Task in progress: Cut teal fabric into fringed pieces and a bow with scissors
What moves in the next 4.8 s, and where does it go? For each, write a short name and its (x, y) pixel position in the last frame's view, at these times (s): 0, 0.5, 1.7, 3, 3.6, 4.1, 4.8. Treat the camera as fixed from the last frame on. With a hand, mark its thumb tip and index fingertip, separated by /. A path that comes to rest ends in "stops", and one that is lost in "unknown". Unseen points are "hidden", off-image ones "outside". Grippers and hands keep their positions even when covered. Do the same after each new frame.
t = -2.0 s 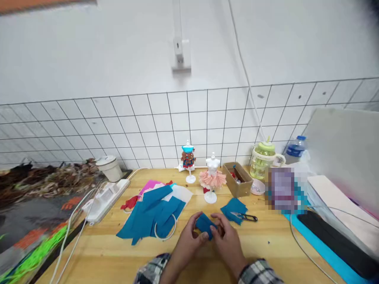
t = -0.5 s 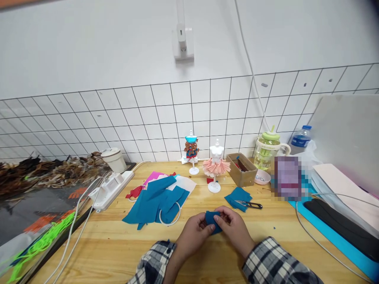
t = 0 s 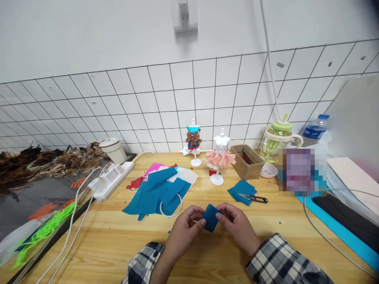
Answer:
teal fabric piece: (210, 218) (211, 218) (212, 229) (208, 231) (201, 218) (193, 217) (198, 216)
small black thread scissors: (254, 198) (254, 198) (254, 198) (254, 198) (251, 198) (255, 198) (217, 223)
left hand: (207, 222)/(206, 215) (205, 226)/(208, 221) (201, 224)/(210, 222) (209, 224)/(210, 237) (206, 219)/(207, 219) (194, 207)/(201, 212) (194, 205)/(202, 212)
right hand: (215, 213)/(214, 215) (211, 223)/(210, 213) (213, 219)/(215, 225) (214, 220)/(215, 226) (251, 194)/(248, 191) (256, 198)/(252, 197) (217, 229)/(210, 227)

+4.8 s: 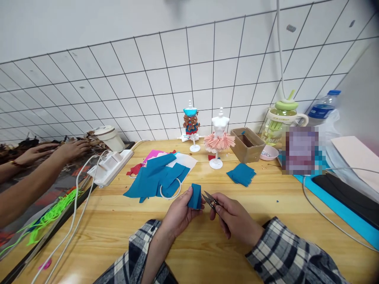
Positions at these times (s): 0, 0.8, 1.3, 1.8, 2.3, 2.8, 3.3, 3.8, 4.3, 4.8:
teal fabric piece: (195, 197) (197, 198) (201, 201) (198, 203) (196, 203) (198, 205) (197, 204) (197, 205) (199, 202) (200, 196)
small black thread scissors: (213, 203) (215, 203) (219, 199) (216, 204) (214, 210) (211, 210) (214, 211) (218, 207) (217, 200) (221, 203)
left hand: (192, 187)/(199, 194) (195, 188)/(197, 203) (199, 194)/(200, 205) (206, 203)/(205, 204) (206, 205)/(204, 205) (205, 211)/(207, 209) (208, 208)/(206, 210) (208, 206)/(204, 208) (209, 204)/(204, 207) (210, 196)/(206, 200)
right hand: (214, 208)/(207, 206) (218, 207)/(210, 198) (216, 200)/(210, 196) (213, 202)/(210, 201) (212, 198)/(210, 213) (214, 207)/(212, 222) (213, 200)/(211, 217) (214, 199)/(211, 216) (214, 195)/(211, 213) (217, 193)/(214, 207)

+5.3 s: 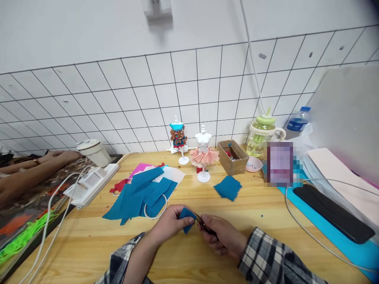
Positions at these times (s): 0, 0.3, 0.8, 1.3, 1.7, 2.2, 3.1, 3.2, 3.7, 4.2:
teal fabric piece: (187, 219) (188, 220) (187, 221) (186, 221) (187, 220) (188, 216) (195, 217) (197, 223) (197, 227) (196, 223)
small black thread scissors: (204, 225) (204, 226) (202, 227) (201, 228) (201, 226) (201, 224) (215, 215) (214, 214) (221, 208) (221, 209)
left hand: (196, 220)/(193, 223) (197, 222)/(196, 226) (197, 222)/(194, 226) (196, 224)/(194, 227) (196, 224)/(193, 227) (187, 207)/(184, 209) (194, 223)/(194, 220) (195, 225)/(194, 223) (198, 227)/(196, 225) (198, 223)/(197, 225)
right hand: (202, 214)/(201, 229) (201, 214)/(202, 230) (200, 217)/(202, 232) (198, 217)/(201, 231) (198, 217)/(202, 233) (199, 217)/(201, 231) (202, 212)/(210, 217) (200, 217)/(211, 218) (206, 217)/(216, 213) (203, 216)/(218, 214)

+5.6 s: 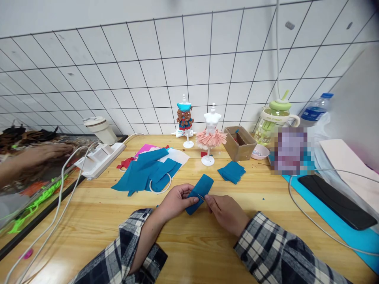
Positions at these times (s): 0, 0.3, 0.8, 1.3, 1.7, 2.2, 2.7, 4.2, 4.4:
right hand: (206, 196)/(209, 212) (204, 196)/(207, 210) (204, 195)/(206, 209) (204, 195)/(207, 209) (205, 195)/(208, 210) (205, 195)/(211, 210) (205, 195)/(210, 209) (205, 193)/(203, 202) (204, 195)/(203, 204)

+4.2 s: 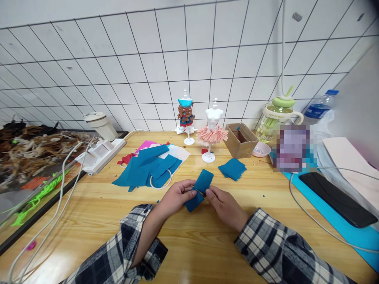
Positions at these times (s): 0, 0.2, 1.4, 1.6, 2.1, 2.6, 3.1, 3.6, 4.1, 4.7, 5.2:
teal fabric piece: (199, 191) (200, 191) (201, 190) (201, 190) (201, 190) (201, 190) (201, 192) (191, 195) (196, 198) (201, 192) (199, 189)
small black thread scissors: (207, 195) (207, 195) (206, 195) (207, 195) (207, 195) (206, 194) (206, 195) (218, 189) (212, 193) (219, 186) (216, 191)
left hand: (200, 194)/(203, 185) (201, 194)/(204, 186) (202, 193)/(206, 184) (203, 192)/(206, 184) (203, 193)/(205, 183) (202, 194)/(205, 184) (202, 196)/(206, 185) (196, 186)/(195, 174) (201, 192)/(199, 177) (203, 198)/(201, 179) (188, 191)/(199, 186)
right hand: (206, 190)/(204, 198) (204, 192)/(203, 200) (204, 191)/(205, 200) (204, 191)/(205, 200) (204, 191)/(204, 200) (205, 191)/(206, 202) (204, 192)/(202, 200) (206, 190)/(210, 195) (205, 197)/(207, 200) (208, 190)/(210, 192) (212, 180)/(208, 188)

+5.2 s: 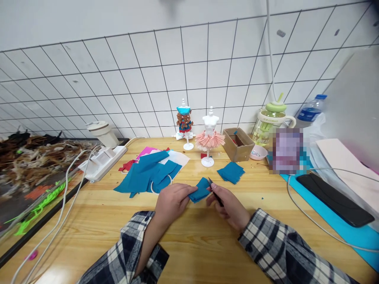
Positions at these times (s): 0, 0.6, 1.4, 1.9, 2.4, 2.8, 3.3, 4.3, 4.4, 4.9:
teal fabric piece: (199, 193) (200, 201) (201, 199) (199, 199) (196, 205) (199, 209) (194, 197) (192, 193) stops
small black thread scissors: (216, 194) (214, 195) (215, 195) (214, 197) (208, 202) (206, 206) (209, 191) (205, 197) stops
left hand: (188, 195)/(198, 190) (204, 202)/(202, 204) (202, 198)/(200, 196) (202, 200)/(201, 196) (202, 206)/(204, 198) (201, 209)/(204, 211) (198, 193)/(197, 194) (196, 190)/(195, 191) stops
right hand: (211, 184)/(208, 192) (207, 198)/(208, 191) (205, 198)/(206, 197) (205, 201)/(205, 199) (206, 206)/(203, 206) (209, 208)/(203, 206) (210, 192)/(207, 193) (206, 196)/(206, 203) stops

